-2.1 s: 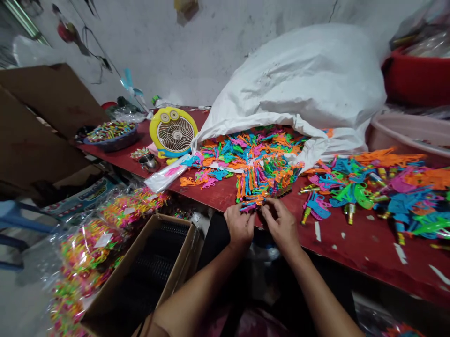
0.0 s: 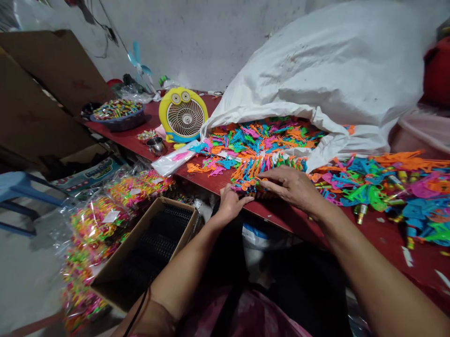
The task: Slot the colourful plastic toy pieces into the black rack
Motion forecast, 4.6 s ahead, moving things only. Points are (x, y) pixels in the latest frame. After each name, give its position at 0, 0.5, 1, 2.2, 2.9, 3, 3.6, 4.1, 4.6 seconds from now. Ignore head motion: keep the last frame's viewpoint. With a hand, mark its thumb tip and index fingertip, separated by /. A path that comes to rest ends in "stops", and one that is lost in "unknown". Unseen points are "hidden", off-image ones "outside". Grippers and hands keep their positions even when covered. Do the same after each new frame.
black rack filled with colourful toy pieces: (266, 178) (263, 175) (264, 175) (268, 181) (311, 192) (313, 193) (298, 182) (287, 179) (281, 174)
right hand: (262, 182)/(258, 179) (259, 186)/(257, 177) (248, 185)/(251, 183) (255, 206)/(256, 198) (312, 212)/(314, 212) (317, 211)/(316, 209) (310, 198)/(306, 200) (298, 197)/(293, 195) (287, 196)/(283, 196)

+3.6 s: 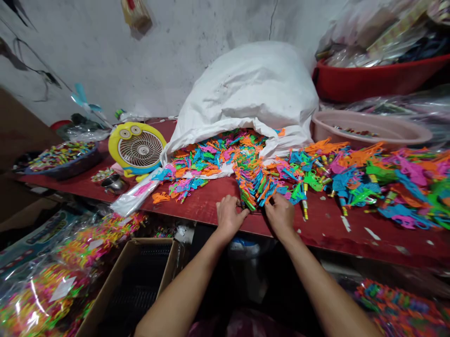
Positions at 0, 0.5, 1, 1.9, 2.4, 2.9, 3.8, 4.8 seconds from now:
black rack filled with colourful toy pieces: (253, 185) (245, 186) (239, 182) (241, 183) (239, 187) (243, 192) (271, 201) (232, 195)
left hand: (247, 210)/(239, 208) (242, 205)/(230, 197) (236, 202)/(227, 195) (235, 201)/(227, 200) (225, 210)/(224, 205) (233, 214)/(230, 217) (273, 187)/(265, 182) (246, 185)/(233, 174)
right hand: (265, 198)/(263, 200) (256, 199)/(253, 198) (247, 201)/(245, 202) (261, 202)/(259, 184) (277, 189)/(278, 187) (285, 167)/(292, 166) (286, 219)/(294, 210) (252, 206)/(252, 205)

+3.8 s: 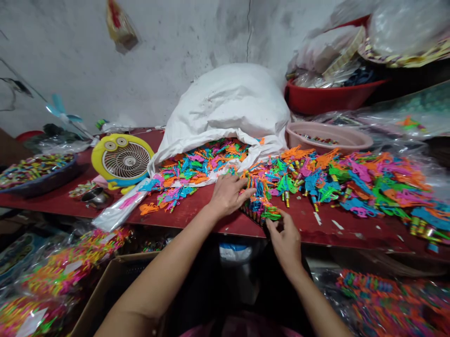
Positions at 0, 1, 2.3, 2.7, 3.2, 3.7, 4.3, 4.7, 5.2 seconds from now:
black rack filled with colourful toy pieces: (255, 202) (220, 199) (213, 202) (207, 198) (205, 199) (206, 197) (203, 199) (208, 195) (211, 192)
left hand: (255, 190)/(249, 186) (231, 189)/(220, 180) (205, 223)/(203, 219) (208, 218)/(208, 217) (203, 221)/(205, 220) (206, 217)/(208, 219) (187, 208)/(189, 205) (203, 205)/(203, 204) (207, 204)/(209, 201)
right hand: (268, 218)/(275, 209) (239, 209)/(239, 208) (209, 222)/(207, 218) (198, 200)/(191, 191) (200, 202)/(197, 200) (199, 203)/(197, 204) (204, 199)/(198, 191) (206, 194)/(199, 190) (207, 194)/(201, 189)

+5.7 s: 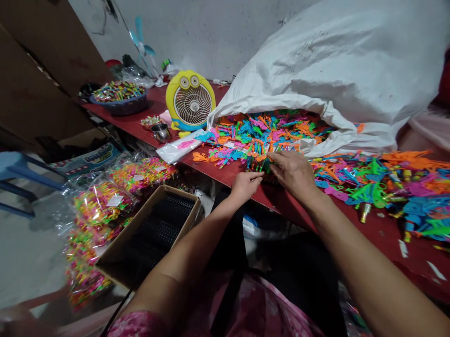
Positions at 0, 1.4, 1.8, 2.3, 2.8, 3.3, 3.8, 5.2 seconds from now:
black rack filled with colourful toy pieces: (273, 166) (281, 169) (284, 169) (280, 166) (280, 165) (267, 175) (279, 174) (287, 169)
left hand: (262, 178)/(263, 173) (265, 174)/(260, 172) (265, 168)/(261, 163) (263, 164)/(261, 163) (262, 165)/(261, 164) (249, 166)/(250, 168) (284, 175)/(285, 163) (302, 169)/(294, 166)
right hand: (273, 164)/(266, 156) (302, 190)/(307, 180) (305, 190)/(309, 182) (299, 187)/(297, 184) (295, 185)/(293, 184) (278, 199)/(274, 199) (282, 199)/(280, 197) (293, 186)/(295, 186)

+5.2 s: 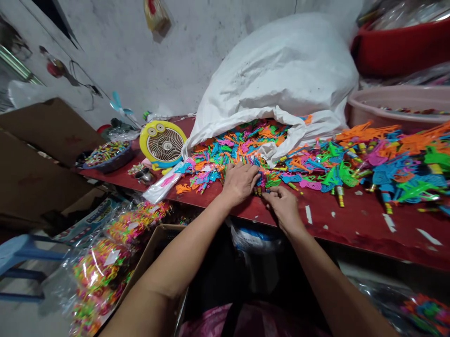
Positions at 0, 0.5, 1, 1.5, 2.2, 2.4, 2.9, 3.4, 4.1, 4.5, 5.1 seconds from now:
left hand: (261, 175)/(257, 173) (262, 175)/(257, 174) (263, 174)/(259, 173) (265, 173)/(262, 172) (270, 174)/(266, 173) (271, 175)/(268, 172) (273, 174)/(270, 173) stops
right hand: (263, 192)/(267, 191) (264, 193)/(266, 194) (266, 189)/(270, 190) (270, 187)/(275, 187) (276, 189)/(281, 189) (275, 190)/(280, 190) (276, 191)/(283, 191) (275, 191)/(282, 193) (281, 180)/(282, 173) (281, 178)/(281, 178) (287, 172)/(287, 175)

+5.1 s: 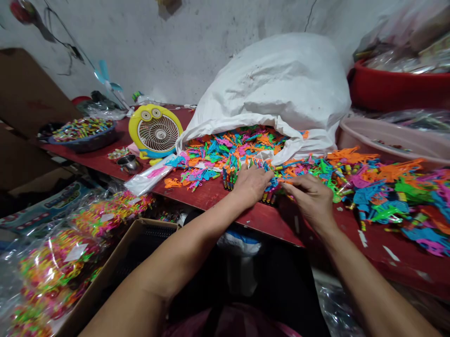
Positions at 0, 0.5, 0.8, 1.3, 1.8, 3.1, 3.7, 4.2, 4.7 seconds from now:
black rack filled with colourful toy pieces: (253, 181) (253, 181) (253, 180) (253, 180) (253, 182) (241, 186) (235, 188) (231, 187) (232, 182)
left hand: (272, 183)/(269, 180) (271, 185)/(269, 180) (269, 183)/(269, 179) (270, 182)/(270, 179) (269, 182)/(270, 179) (236, 186)/(246, 183) (235, 205)/(230, 202) (215, 201)/(217, 199) (215, 200)/(215, 198)
right hand: (288, 182)/(287, 185) (316, 164)/(323, 155) (278, 188)/(276, 180) (281, 187)/(279, 187) (288, 179)/(290, 178) (227, 227)/(238, 202) (250, 211)/(248, 203) (239, 212)/(237, 206) (232, 218)/(227, 208)

